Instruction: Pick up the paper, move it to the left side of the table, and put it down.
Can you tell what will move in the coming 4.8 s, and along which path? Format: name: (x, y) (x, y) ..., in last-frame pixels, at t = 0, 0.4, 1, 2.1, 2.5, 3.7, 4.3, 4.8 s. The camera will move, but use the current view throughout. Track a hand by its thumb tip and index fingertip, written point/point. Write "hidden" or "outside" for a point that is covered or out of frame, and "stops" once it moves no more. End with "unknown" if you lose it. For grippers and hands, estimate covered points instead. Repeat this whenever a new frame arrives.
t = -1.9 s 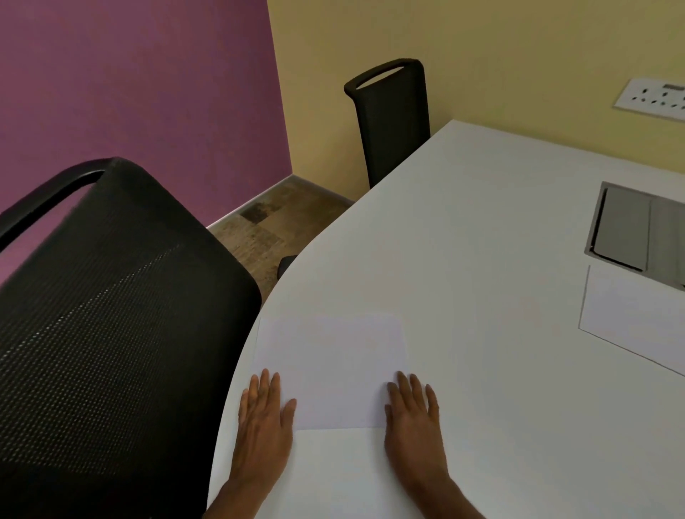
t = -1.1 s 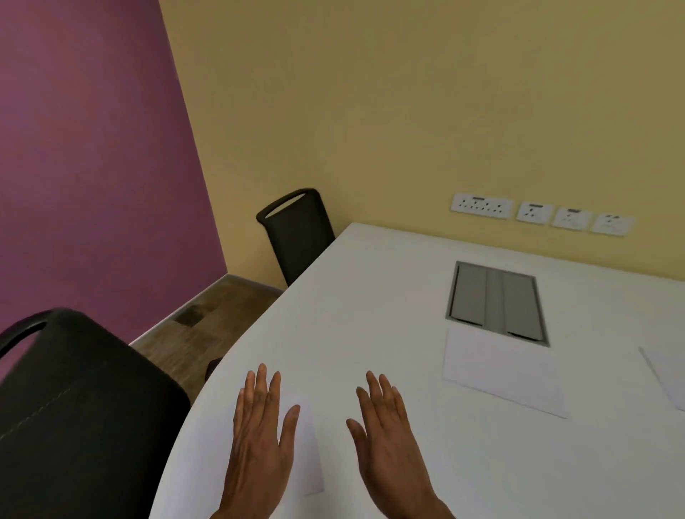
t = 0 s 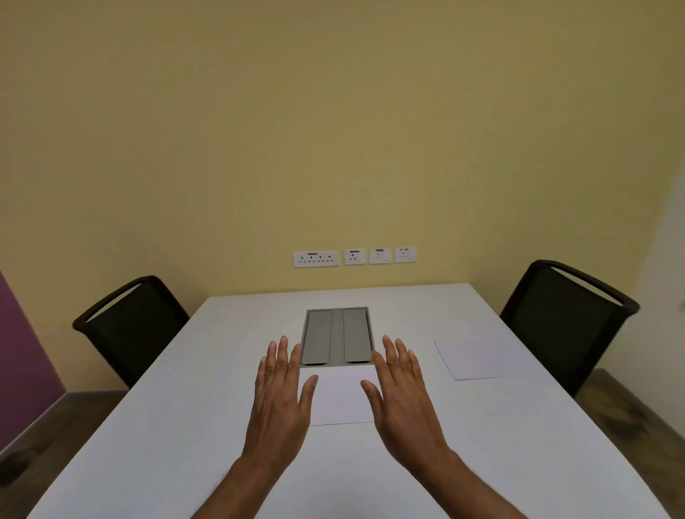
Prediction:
white sheet of paper: (340, 395) (340, 395) (340, 395) (340, 395) (342, 398) (258, 372) (87, 440) outside
left hand: (313, 379)/(296, 344) (297, 382)/(287, 352) (305, 399)/(293, 380) (303, 425)/(301, 414) (300, 420)/(298, 411) (142, 426)/(135, 404) outside unknown
right hand: (367, 380)/(375, 349) (367, 389)/(380, 365) (366, 401)/(376, 387) (378, 410)/(388, 405) (376, 413)/(375, 406) (313, 398)/(311, 399) (155, 504)/(162, 499) outside

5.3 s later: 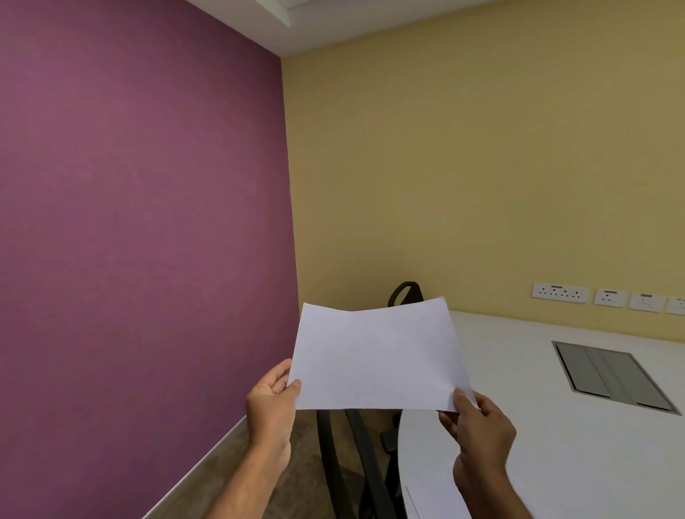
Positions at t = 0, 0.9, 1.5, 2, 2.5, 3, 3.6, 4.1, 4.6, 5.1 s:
white sheet of paper: (378, 358) (322, 300) (357, 284) (392, 283) (419, 285) (453, 310) (455, 341) (460, 346) stops
left hand: (298, 383)/(291, 361) (275, 308)/(275, 299) (319, 288)/(320, 283) (360, 286)/(362, 282) (390, 287)/(392, 284) (422, 313)/(424, 310) (430, 339)/(428, 337) (430, 349)/(430, 345) (430, 352)/(438, 346) (438, 349)/(439, 341)
right hand: (459, 392)/(459, 392) (364, 320)/(364, 320) (388, 303)/(394, 302) (419, 302)/(422, 301) (446, 303)/(446, 302) (482, 327)/(491, 329) (486, 358)/(493, 359) (491, 361)/(495, 360) (485, 361)/(494, 357) (477, 367)/(482, 366)

